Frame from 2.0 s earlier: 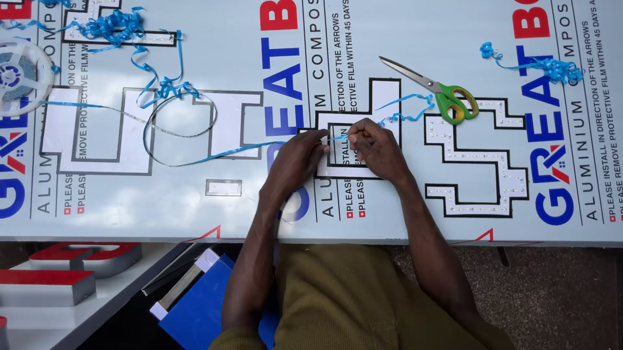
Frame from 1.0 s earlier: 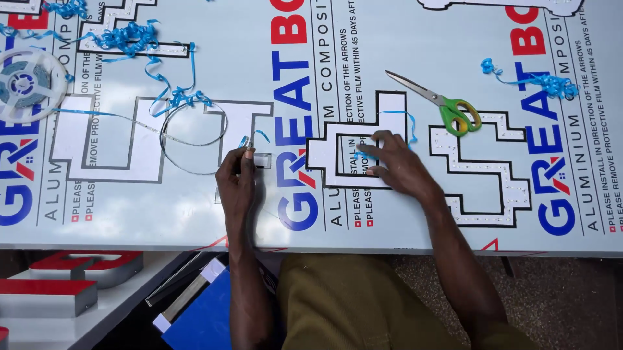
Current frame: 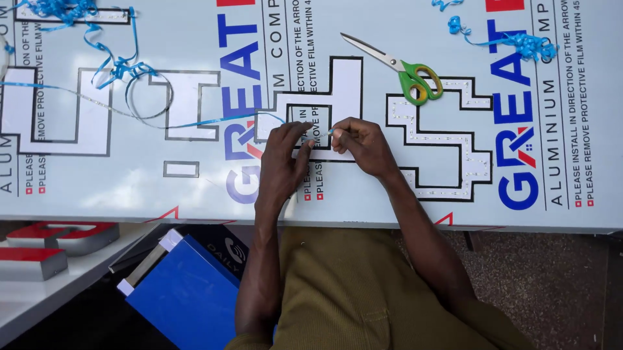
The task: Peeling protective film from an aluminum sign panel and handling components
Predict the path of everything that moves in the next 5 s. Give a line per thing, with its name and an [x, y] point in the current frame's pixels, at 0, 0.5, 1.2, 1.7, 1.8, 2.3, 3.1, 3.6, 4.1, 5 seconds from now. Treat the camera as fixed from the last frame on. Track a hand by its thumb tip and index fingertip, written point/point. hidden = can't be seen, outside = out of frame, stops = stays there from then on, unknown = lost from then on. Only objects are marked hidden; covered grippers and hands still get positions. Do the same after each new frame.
white LED strip with blue backing: [234, 118] [249, 148] [226, 147] [229, 140] [233, 140] [290, 162] [285, 144] [274, 127] [318, 138] [316, 151]
left hand: [309, 139]/[312, 124] [326, 165]/[329, 165] [38, 233]/[44, 241] [273, 149]/[275, 141] [278, 149]/[281, 140] [269, 162]/[275, 161] [299, 34]/[277, 5] [354, 92]/[356, 87] [332, 28]/[337, 24] [349, 51]/[356, 49]
right hand: [335, 132]/[329, 135] [333, 152]/[330, 159] [414, 78]/[410, 77] [280, 148]/[273, 136] [286, 148]/[282, 143] [383, 116]/[380, 116] [354, 136]/[351, 141] [353, 95]/[360, 78] [368, 118]/[366, 110] [357, 126]/[359, 110]

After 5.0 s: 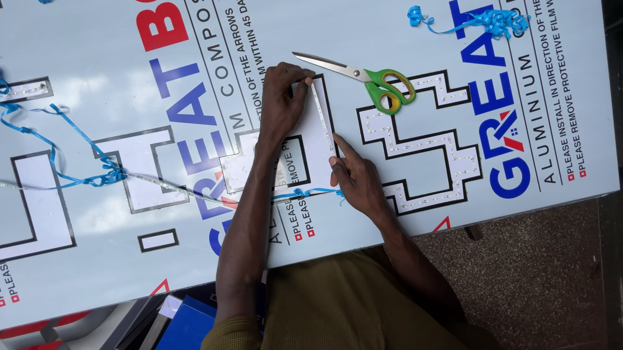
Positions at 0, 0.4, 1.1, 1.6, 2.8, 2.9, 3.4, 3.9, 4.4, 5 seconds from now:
white LED strip with blue backing: [297, 194] [285, 199] [279, 201] [283, 201] [282, 202] [282, 202] [281, 203] [283, 203] [279, 203] [273, 202]
left hand: [306, 80]/[314, 75] [269, 86]/[244, 56] [297, 100]/[295, 100] [295, 87]/[299, 86] [288, 91]/[297, 90] [288, 92]/[297, 91] [290, 92]/[298, 90] [294, 92]/[297, 90] [301, 103]/[301, 92] [300, 110]/[298, 90]
right hand: [333, 160]/[332, 138] [335, 163]/[328, 162] [307, 135]/[310, 116] [306, 131]/[306, 116] [307, 131]/[304, 118] [307, 131]/[305, 118] [308, 131]/[305, 118] [309, 132]/[305, 120] [308, 134]/[304, 120] [308, 140]/[304, 130]

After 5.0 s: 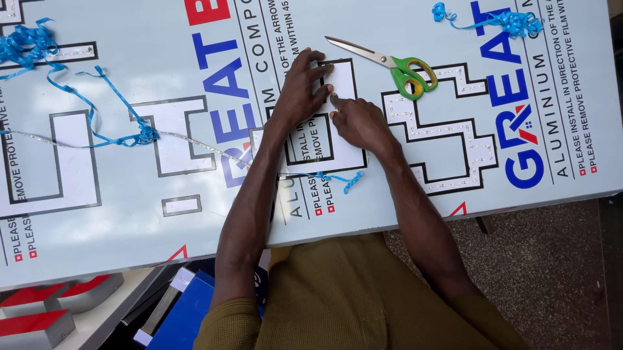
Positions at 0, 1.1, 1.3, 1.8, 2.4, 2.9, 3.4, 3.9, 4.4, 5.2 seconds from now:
white LED strip with blue backing: [297, 175] [285, 174] [286, 174] [276, 172] [297, 175] [298, 175] [296, 175] [282, 177] [265, 190] [258, 183]
left hand: [332, 86]/[332, 67] [335, 117]/[338, 116] [336, 118]/[337, 116] [331, 122]/[328, 109] [310, 110]/[307, 116] [309, 109]/[309, 113] [306, 109]/[307, 114] [286, 118]/[293, 114] [264, 115]/[266, 119] [266, 111]/[265, 117]
right hand: [337, 114]/[333, 107] [352, 99]/[342, 94] [346, 103]/[338, 102] [343, 105]/[334, 104] [342, 106]/[338, 104] [343, 104]/[341, 102] [342, 107]/[340, 106] [345, 106]/[336, 107] [345, 118]/[327, 111] [313, 133]/[299, 110]

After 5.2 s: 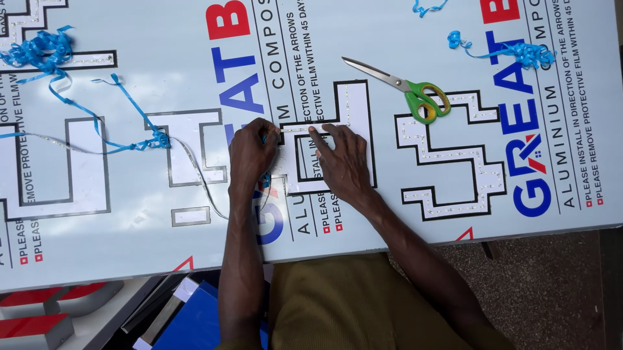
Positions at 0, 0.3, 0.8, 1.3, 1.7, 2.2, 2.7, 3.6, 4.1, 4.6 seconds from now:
white LED strip with blue backing: [265, 199] [263, 202] [259, 206] [263, 196] [235, 224] [245, 226] [249, 224] [285, 189] [245, 230] [283, 163]
left hand: [277, 128]/[276, 134] [276, 127]/[275, 132] [273, 132]/[269, 135] [269, 127]/[272, 124] [277, 146]/[284, 140] [288, 151]/[288, 142] [293, 152]/[292, 142] [263, 219]/[273, 211] [299, 176]/[290, 174] [282, 164]/[277, 173]
right hand: [322, 151]/[309, 129] [320, 153]/[301, 133] [314, 150]/[293, 133] [288, 136]/[288, 131] [287, 130]/[286, 132] [289, 130]/[285, 129] [289, 131]/[288, 132] [291, 134]/[285, 138] [302, 145]/[292, 150] [294, 146]/[286, 146]

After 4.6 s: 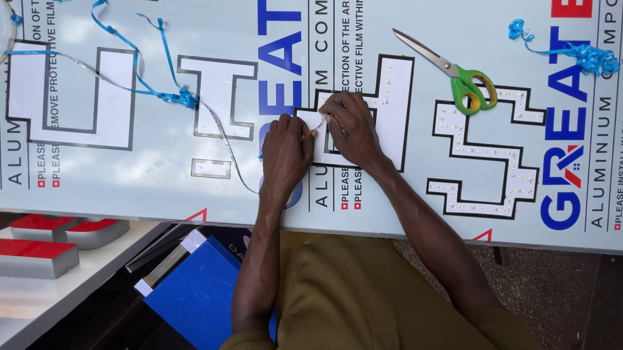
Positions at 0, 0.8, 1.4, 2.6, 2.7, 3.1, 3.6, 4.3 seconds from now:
white LED strip with blue backing: [313, 130] [315, 117] [310, 115] [311, 119] [310, 117] [314, 117] [307, 115] [299, 115]
left hand: [312, 131]/[305, 139] [306, 120]/[299, 125] [303, 116]/[298, 118] [300, 121]/[301, 120] [301, 120]/[301, 121] [301, 119]/[301, 119] [301, 115]/[297, 120] [284, 108]/[285, 105]
right hand: [329, 114]/[320, 112] [321, 114]/[324, 118] [321, 113]/[317, 116] [323, 118]/[323, 119] [323, 117]/[323, 119] [326, 114]/[325, 117] [327, 119]/[320, 121] [313, 117]/[302, 111]

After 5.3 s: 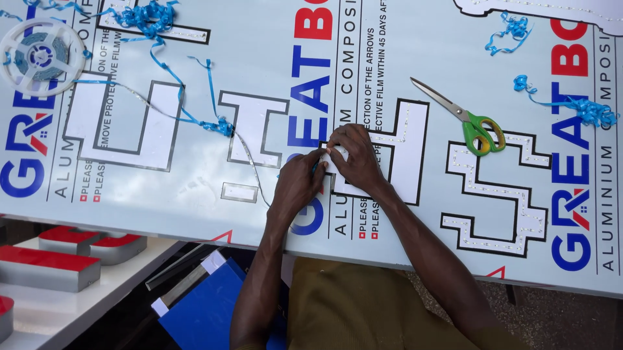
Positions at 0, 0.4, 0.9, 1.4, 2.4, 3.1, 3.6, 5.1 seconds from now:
white LED strip with blue backing: [326, 151] [327, 154] [326, 160] [333, 155] [325, 161] [323, 170] [323, 185] [319, 171]
left hand: [323, 163]/[325, 151] [327, 166]/[327, 158] [325, 166]/[327, 158] [328, 163]/[328, 156] [321, 186]/[322, 170] [315, 195]/[320, 178] [299, 157]/[299, 153] [323, 161]/[325, 150]
right hand: [327, 147]/[329, 147] [331, 150]/[329, 152] [331, 150]/[331, 152] [337, 147]/[331, 147] [341, 162]/[325, 157] [336, 162]/[325, 158] [326, 171]/[319, 173] [321, 195]/[311, 198]

